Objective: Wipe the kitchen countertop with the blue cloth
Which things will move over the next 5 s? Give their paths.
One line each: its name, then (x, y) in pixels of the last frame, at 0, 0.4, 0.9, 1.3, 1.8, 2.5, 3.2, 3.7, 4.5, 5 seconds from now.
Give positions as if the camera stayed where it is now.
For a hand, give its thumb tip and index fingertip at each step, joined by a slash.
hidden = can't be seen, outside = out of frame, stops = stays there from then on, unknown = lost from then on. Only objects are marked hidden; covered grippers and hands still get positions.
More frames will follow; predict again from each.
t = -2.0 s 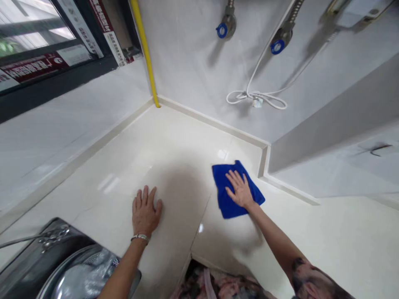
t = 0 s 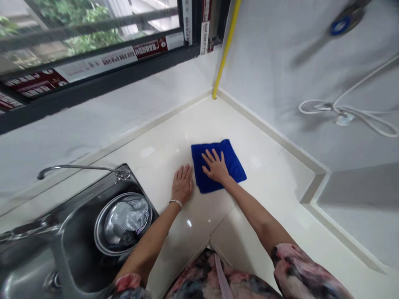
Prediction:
blue cloth: (218, 165) (225, 210) (274, 230) (211, 199) (219, 240) (178, 193) (234, 184) (178, 146) (163, 202) (149, 177)
left hand: (190, 179)/(191, 167) (190, 178)/(192, 166) (180, 238)/(180, 220) outside outside outside outside outside outside outside
right hand: (203, 167)/(202, 154) (208, 213)/(204, 196) (258, 220)/(260, 202) (191, 198)/(196, 182) (209, 250)/(199, 235) (162, 194)/(164, 179) (224, 181)/(223, 169) (166, 147)/(166, 136) (158, 212)/(153, 213) (138, 180)/(135, 178)

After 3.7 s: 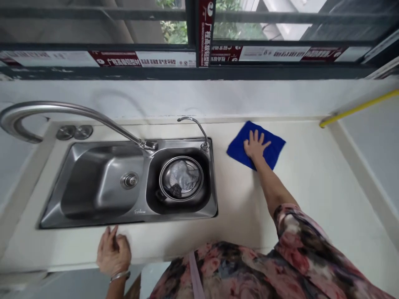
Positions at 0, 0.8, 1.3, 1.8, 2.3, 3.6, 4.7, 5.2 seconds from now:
blue cloth: (256, 146) (223, 184) (221, 156) (220, 162) (228, 199) (221, 165) (221, 169) (220, 165)
right hand: (246, 141)/(251, 132) (215, 188)/(209, 186) (212, 153)/(209, 150) (211, 163)/(207, 158) (226, 206)/(214, 200) (208, 167)/(203, 156) (211, 161)/(209, 164) (209, 162)/(205, 153)

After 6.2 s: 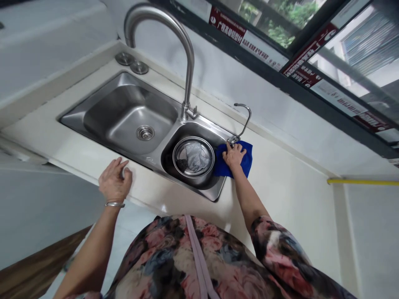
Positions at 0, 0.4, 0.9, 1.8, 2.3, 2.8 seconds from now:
blue cloth: (234, 159) (230, 179) (247, 156) (240, 202) (263, 164) (241, 136)
left hand: (127, 168)/(127, 162) (126, 168)/(126, 162) (126, 167)/(124, 160) (127, 166)/(125, 157) (128, 166)/(126, 155) (126, 167)/(123, 155)
right hand: (226, 152)/(227, 143) (223, 178)/(222, 169) (245, 152)/(247, 143) (239, 201)/(237, 187) (260, 162)/(265, 154) (236, 130)/(232, 121)

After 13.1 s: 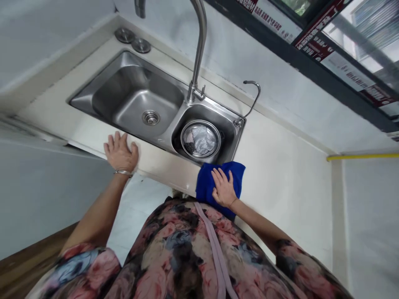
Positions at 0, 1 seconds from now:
blue cloth: (220, 188) (190, 182)
left hand: (134, 144)/(125, 135) (126, 149)/(123, 138)
right hand: (214, 189)/(210, 171) (181, 194)/(175, 180)

